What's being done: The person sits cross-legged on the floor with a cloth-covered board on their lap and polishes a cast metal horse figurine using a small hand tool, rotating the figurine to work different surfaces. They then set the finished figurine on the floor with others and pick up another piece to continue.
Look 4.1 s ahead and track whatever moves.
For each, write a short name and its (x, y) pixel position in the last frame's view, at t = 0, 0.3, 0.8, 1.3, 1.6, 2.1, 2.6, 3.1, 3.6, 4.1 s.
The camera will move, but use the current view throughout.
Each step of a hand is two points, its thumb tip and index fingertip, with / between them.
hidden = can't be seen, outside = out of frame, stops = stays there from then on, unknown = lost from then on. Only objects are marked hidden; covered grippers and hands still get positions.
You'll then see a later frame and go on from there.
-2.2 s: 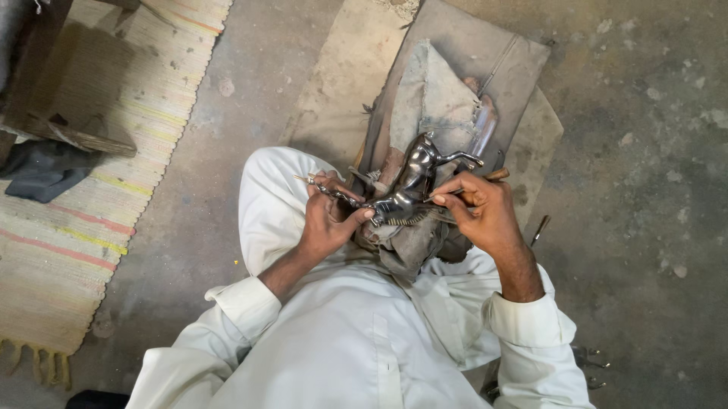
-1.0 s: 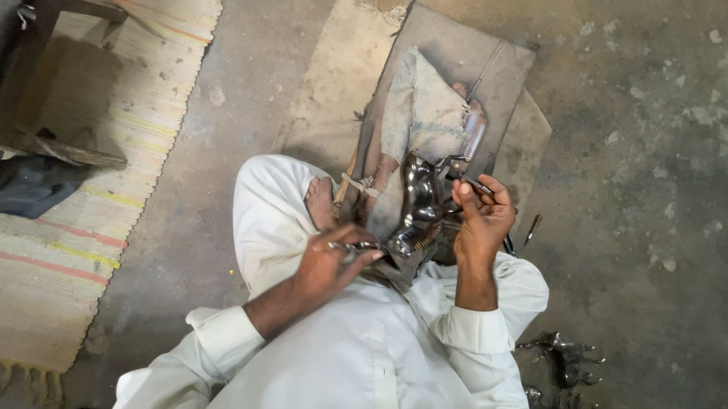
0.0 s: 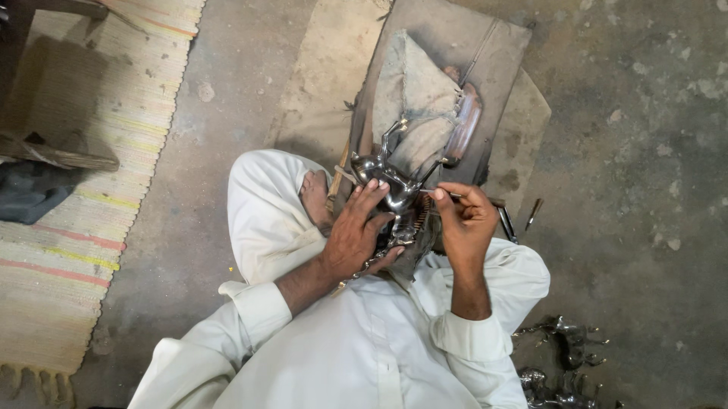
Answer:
thin wooden-handled engraving tool: (461, 197) (459, 191) (460, 189) (460, 189) (460, 190) (460, 200) (458, 213) (455, 226) (465, 215) (463, 193)
right hand: (440, 192)/(444, 186) (438, 185)/(439, 180) (436, 185)/(437, 181) (435, 190)/(437, 186) (435, 193)/(436, 189) (434, 199)/(436, 195) (433, 207)/(436, 204) (429, 218)/(432, 213) (440, 208)/(444, 203) (438, 191)/(440, 186)

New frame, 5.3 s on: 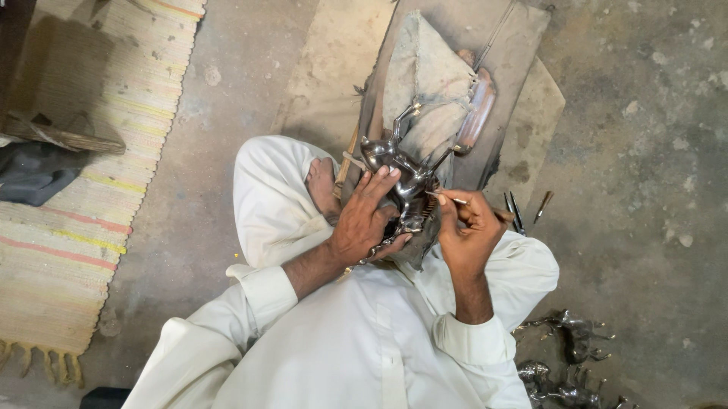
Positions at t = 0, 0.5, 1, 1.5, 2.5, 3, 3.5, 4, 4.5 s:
shiny dark metal animal figurine: (403, 173) (404, 171) (405, 172) (403, 173) (481, 170) (466, 187) (455, 194) stops
thin wooden-handled engraving tool: (469, 204) (466, 211) (462, 215) (471, 186) hidden hidden hidden (486, 205) (523, 161)
left hand: (409, 232)/(393, 209) (410, 232)/(395, 209) (411, 233)/(396, 208) (405, 233)/(392, 213) (413, 206)/(442, 162) (451, 203)/(494, 153) (436, 234)/(486, 159) (434, 250)/(482, 170) (434, 244)/(481, 168)
right hand: (443, 198)/(446, 193) (437, 204)/(440, 199) (432, 211)/(436, 208) (427, 190)/(442, 182) (488, 175)/(475, 154) (473, 189)/(459, 178) (464, 196)/(452, 186) (482, 206)/(492, 180) (501, 158)/(510, 133)

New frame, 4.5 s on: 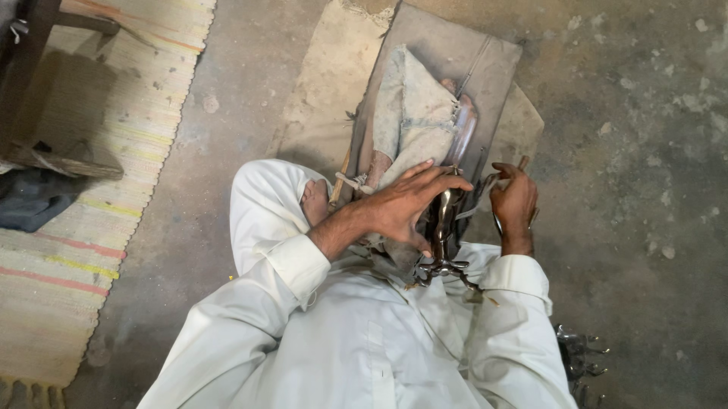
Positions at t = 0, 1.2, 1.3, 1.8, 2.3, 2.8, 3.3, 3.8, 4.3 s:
shiny dark metal animal figurine: (444, 214) (442, 216) (439, 220) (490, 208) (466, 213) (439, 221) (434, 221) stops
thin wooden-handled engraving tool: (508, 180) (474, 217) (463, 221) hidden hidden hidden (495, 231) (485, 234) (485, 229)
crumpled gray rag: (402, 257) (402, 257) (404, 255) (409, 209) (414, 217) hidden hidden hidden hidden
cloth-wrapped wooden work support: (417, 115) (417, 115) (417, 115) (430, 82) stops
left hand: (427, 260)/(468, 186) (419, 271)/(438, 191) (412, 273)/(423, 204) (426, 201)/(433, 156) (424, 247)/(451, 161) (432, 231)/(465, 184) (430, 228)/(459, 183) stops
right hand: (488, 177)/(494, 154) (434, 225)/(473, 187) (434, 227)/(464, 191) (491, 209)/(501, 187) (464, 215)/(480, 189) (441, 229)/(459, 198) (474, 227)/(489, 207) (452, 232)/(453, 224) (450, 229)/(451, 223)

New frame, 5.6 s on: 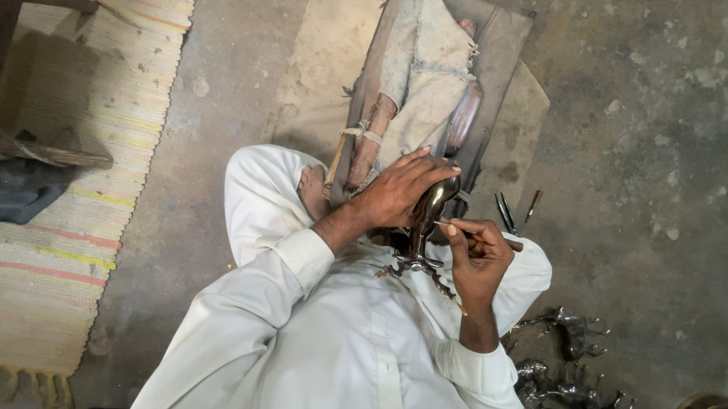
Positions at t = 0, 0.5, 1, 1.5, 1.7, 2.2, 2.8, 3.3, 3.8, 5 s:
shiny dark metal animal figurine: (431, 207) (429, 206) (432, 204) (430, 205) (429, 206) (428, 206) (432, 205) (420, 205) (425, 166) (438, 162)
thin wooden-handled engraving tool: (478, 233) (475, 236) (482, 221) (484, 223) (482, 227) (477, 233) (468, 246) (475, 221) (482, 197) (478, 190)
left hand: (436, 216)/(457, 168) (440, 215)/(455, 168) (433, 211)/(458, 167) (439, 213)/(457, 167) (437, 215)/(454, 168) (437, 216)/(455, 169) (435, 213)/(456, 167) (417, 205)/(438, 163) (396, 159)/(422, 121) (412, 146)/(435, 131)
right hand: (450, 228)/(454, 222) (448, 231)/(453, 228) (451, 218)/(454, 209) (454, 221)/(455, 215) (452, 223)/(455, 217) (450, 226)/(455, 222) (457, 238)/(450, 238) (419, 248)/(410, 246) (464, 185)/(458, 186) (447, 185)/(446, 178)

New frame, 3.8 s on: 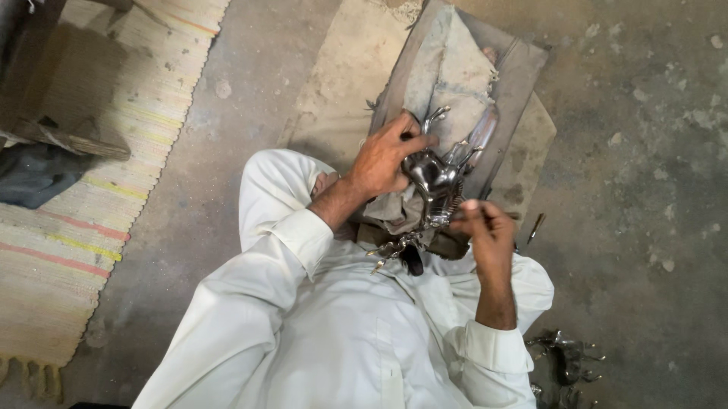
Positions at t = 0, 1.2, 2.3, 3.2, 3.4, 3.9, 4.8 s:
shiny dark metal animal figurine: (435, 182) (447, 178) (447, 178) (447, 178) (447, 179) (445, 180) (455, 189)
thin wooden-handled engraving tool: (487, 216) (487, 208) (496, 202) (489, 206) (490, 207) (488, 206) (533, 239)
left hand: (407, 172)/(436, 139) (423, 161)/(447, 149) (429, 163)/(446, 151) (424, 167)/(449, 150) (424, 169)/(449, 152) (419, 172)/(445, 150) (432, 202)/(441, 150)
right hand: (470, 203)/(464, 204) (456, 202)/(456, 194) (466, 199)/(465, 190) (462, 204)/(460, 197) (459, 207)/(461, 200) (462, 210)/(464, 205) (502, 225)/(505, 222)

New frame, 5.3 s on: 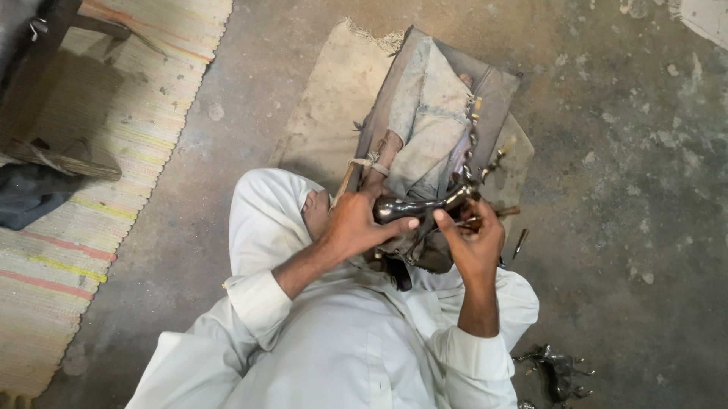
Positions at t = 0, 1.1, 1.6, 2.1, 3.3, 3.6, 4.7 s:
shiny dark metal animal figurine: (412, 209) (420, 241) (421, 236) (420, 238) (422, 241) (426, 244) (429, 254)
thin wooden-handled engraving tool: (487, 217) (485, 214) (464, 210) (466, 208) (469, 223) (481, 234) (480, 242)
crumpled gray rag: (400, 241) (392, 230) (393, 228) (392, 230) (395, 232) (398, 245) hidden
left hand: (411, 227)/(388, 205) (405, 206)/(406, 191) (414, 197)/(411, 186) (414, 201)/(412, 189) (416, 204)/(409, 188) (413, 206)/(412, 191) (434, 206)/(431, 191)
right hand: (443, 209)/(458, 208) (458, 207)/(467, 190) (438, 210)/(437, 203) (439, 211)/(438, 205) (442, 224)/(441, 222) (455, 233)/(456, 228) (455, 233)/(458, 230)

